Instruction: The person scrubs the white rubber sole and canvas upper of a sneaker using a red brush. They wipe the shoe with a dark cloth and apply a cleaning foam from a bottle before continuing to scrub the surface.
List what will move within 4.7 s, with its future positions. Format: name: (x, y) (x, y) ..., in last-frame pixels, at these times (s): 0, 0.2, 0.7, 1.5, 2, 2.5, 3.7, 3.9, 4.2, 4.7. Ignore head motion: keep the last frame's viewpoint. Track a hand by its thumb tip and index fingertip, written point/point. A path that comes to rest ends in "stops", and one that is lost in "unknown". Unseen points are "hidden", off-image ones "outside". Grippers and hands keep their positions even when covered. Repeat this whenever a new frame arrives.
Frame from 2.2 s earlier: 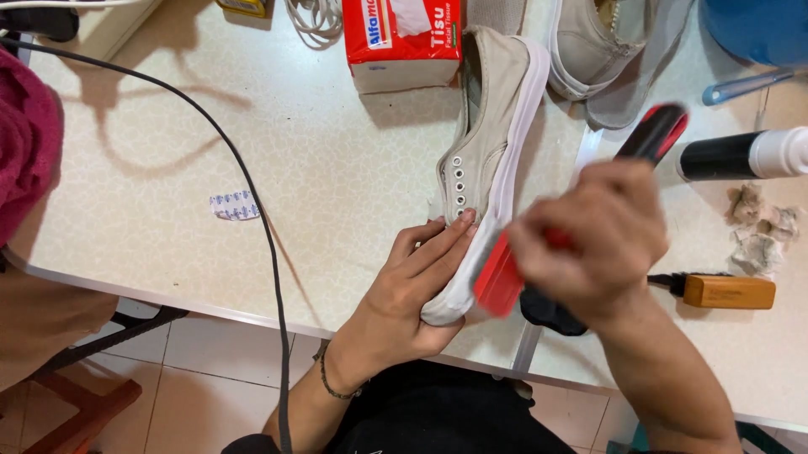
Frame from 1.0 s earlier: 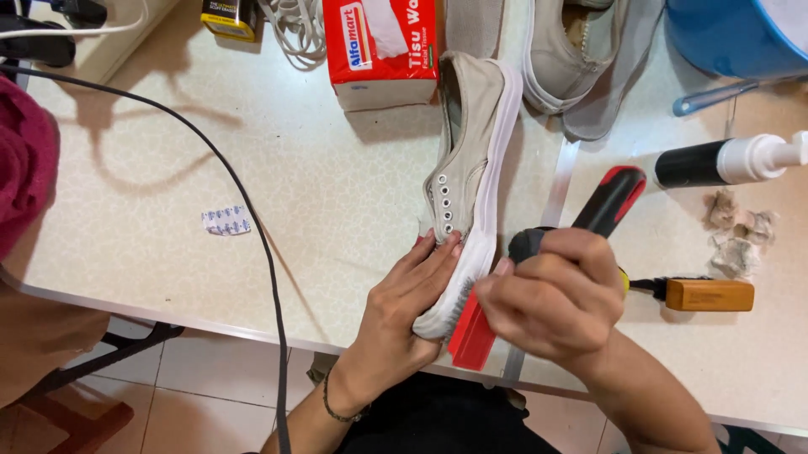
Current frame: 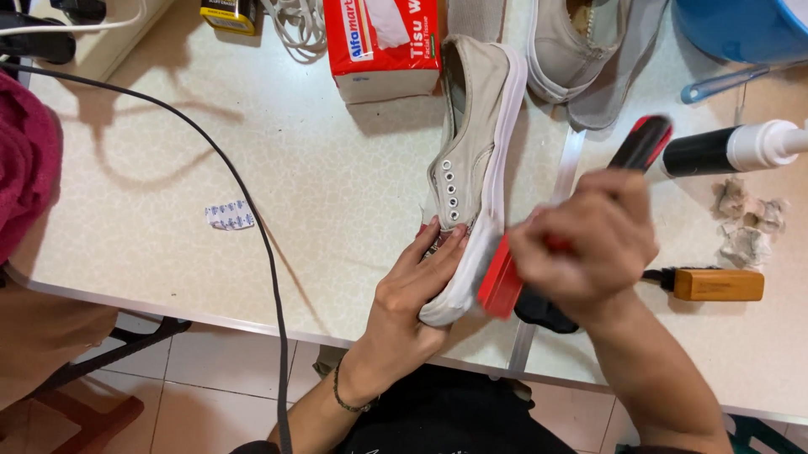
red and black scrub brush: (574, 219) (553, 266) (577, 219) (552, 247) (550, 260) (582, 231) (582, 213) (565, 237) (568, 217) (540, 273)
left hand: (464, 290)/(467, 240) (464, 292)/(464, 240) (452, 279)/(457, 232) (425, 298)/(472, 241) (429, 295)/(459, 232) (425, 311)/(452, 233) (447, 277)/(458, 263) (449, 282)/(456, 265) (455, 279)/(459, 262) (449, 279)/(464, 266)
right hand: (537, 208)/(540, 235) (522, 239)/(515, 274) (530, 207)/(535, 233) (517, 227)/(511, 252) (523, 232)/(511, 259) (534, 220)/(522, 237) (536, 208)/(527, 226) (530, 219)/(525, 238) (535, 208)/(530, 224) (509, 250)/(513, 279)

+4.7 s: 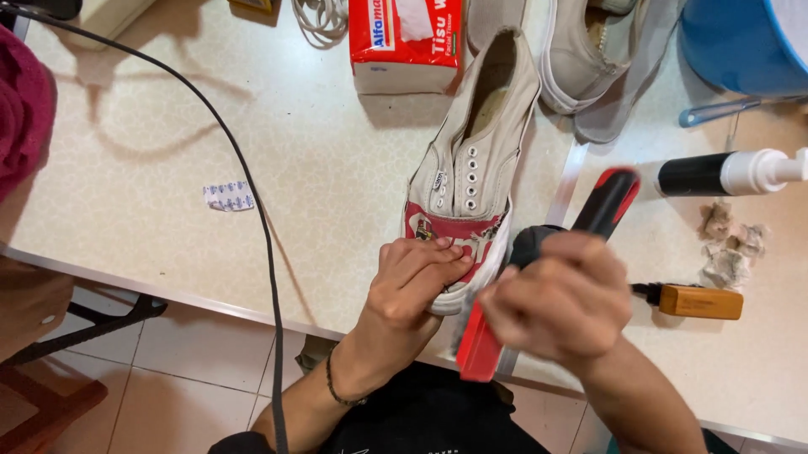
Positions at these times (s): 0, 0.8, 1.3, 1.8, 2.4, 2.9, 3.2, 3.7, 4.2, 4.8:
red and black scrub brush: (547, 275) (549, 285) (555, 266) (595, 203) (592, 218) (577, 227) (600, 216) (581, 255) (572, 263) (567, 228)
left hand: (452, 275)/(469, 264) (452, 276)/(476, 267) (470, 287)/(477, 274) (482, 280)/(480, 269) (460, 282)/(469, 274) (460, 282)/(464, 274) (461, 290)/(461, 279) (464, 280)/(467, 275) (471, 271)/(466, 269) (454, 277)/(447, 274)
right hand: (517, 250)/(519, 279) (525, 261)/(524, 295) (526, 247)/(522, 278) (548, 216)/(552, 230) (548, 218)/(552, 236) (542, 221)/(542, 242) (548, 216)/(553, 244) (548, 238)/(551, 259) (549, 235)/(540, 263) (538, 211)/(540, 234)

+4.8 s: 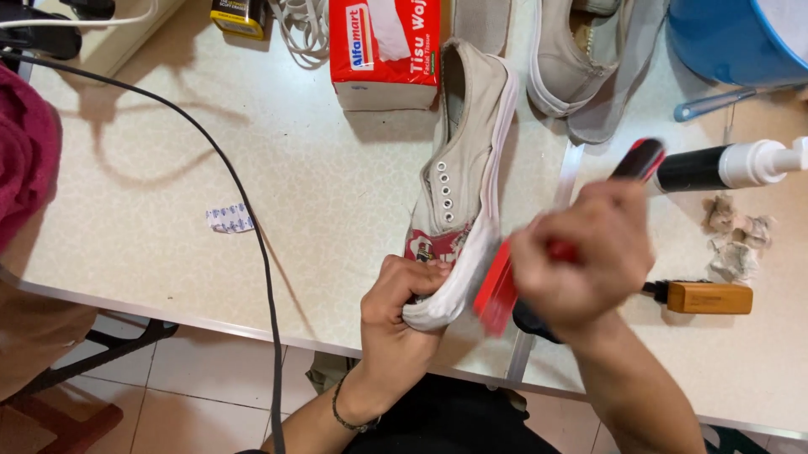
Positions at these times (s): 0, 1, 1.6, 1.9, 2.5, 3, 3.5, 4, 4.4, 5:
beige canvas sneaker with red printed toe: (463, 184) (468, 189) (468, 190) (467, 188) (469, 186) (471, 190) (475, 184) stops
red and black scrub brush: (567, 237) (576, 212) (583, 248) (553, 281) (639, 225) (565, 253) (587, 219) (564, 276) (564, 248) (559, 294)
left hand: (457, 289)/(451, 287) (458, 298)/(449, 292) (472, 302)/(458, 296) (464, 299)/(451, 295) (453, 295)/(440, 284) (463, 296)/(453, 292) (463, 296)/(449, 249) (477, 293)/(465, 254) (465, 298)/(458, 259) (467, 292)/(471, 266)
right hand: (537, 221)/(540, 244) (545, 211)/(549, 219) (559, 229)/(565, 250) (536, 244)/(540, 278) (598, 199)/(608, 206) (542, 226)/(535, 251) (553, 204)/(556, 225) (541, 240)/(541, 271) (540, 233)/(542, 252) (538, 254)/(539, 288)

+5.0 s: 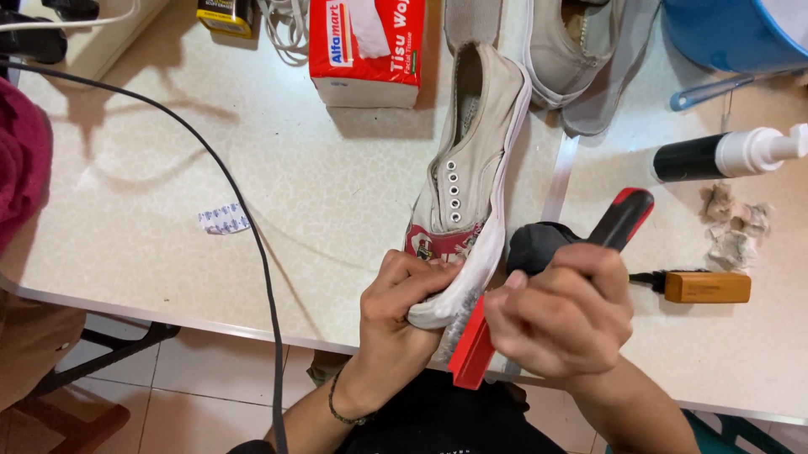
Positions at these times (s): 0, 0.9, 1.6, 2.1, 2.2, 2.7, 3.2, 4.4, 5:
beige canvas sneaker with red printed toe: (470, 184) (468, 187) (467, 187) (458, 187) (456, 185) (450, 187) (462, 187) (468, 175) (460, 182)
red and black scrub brush: (549, 290) (561, 226) (554, 223) (559, 227) (561, 197) (537, 246) (565, 201) (571, 293) (550, 269)
left hand: (458, 290)/(462, 264) (458, 295)/(466, 286) (458, 296)/(468, 283) (452, 293)/(466, 284) (452, 292)/(465, 283) (452, 289)/(455, 284) (450, 295)/(461, 283) (474, 288)/(465, 271) (462, 290)/(452, 272)
right hand: (528, 251)/(529, 285) (531, 212)/(532, 230) (527, 199)/(530, 217) (533, 198)/(527, 213) (540, 179)/(536, 187) (518, 214)/(515, 229) (542, 193)/(534, 205) (523, 265)/(514, 291) (534, 233)/(526, 262)

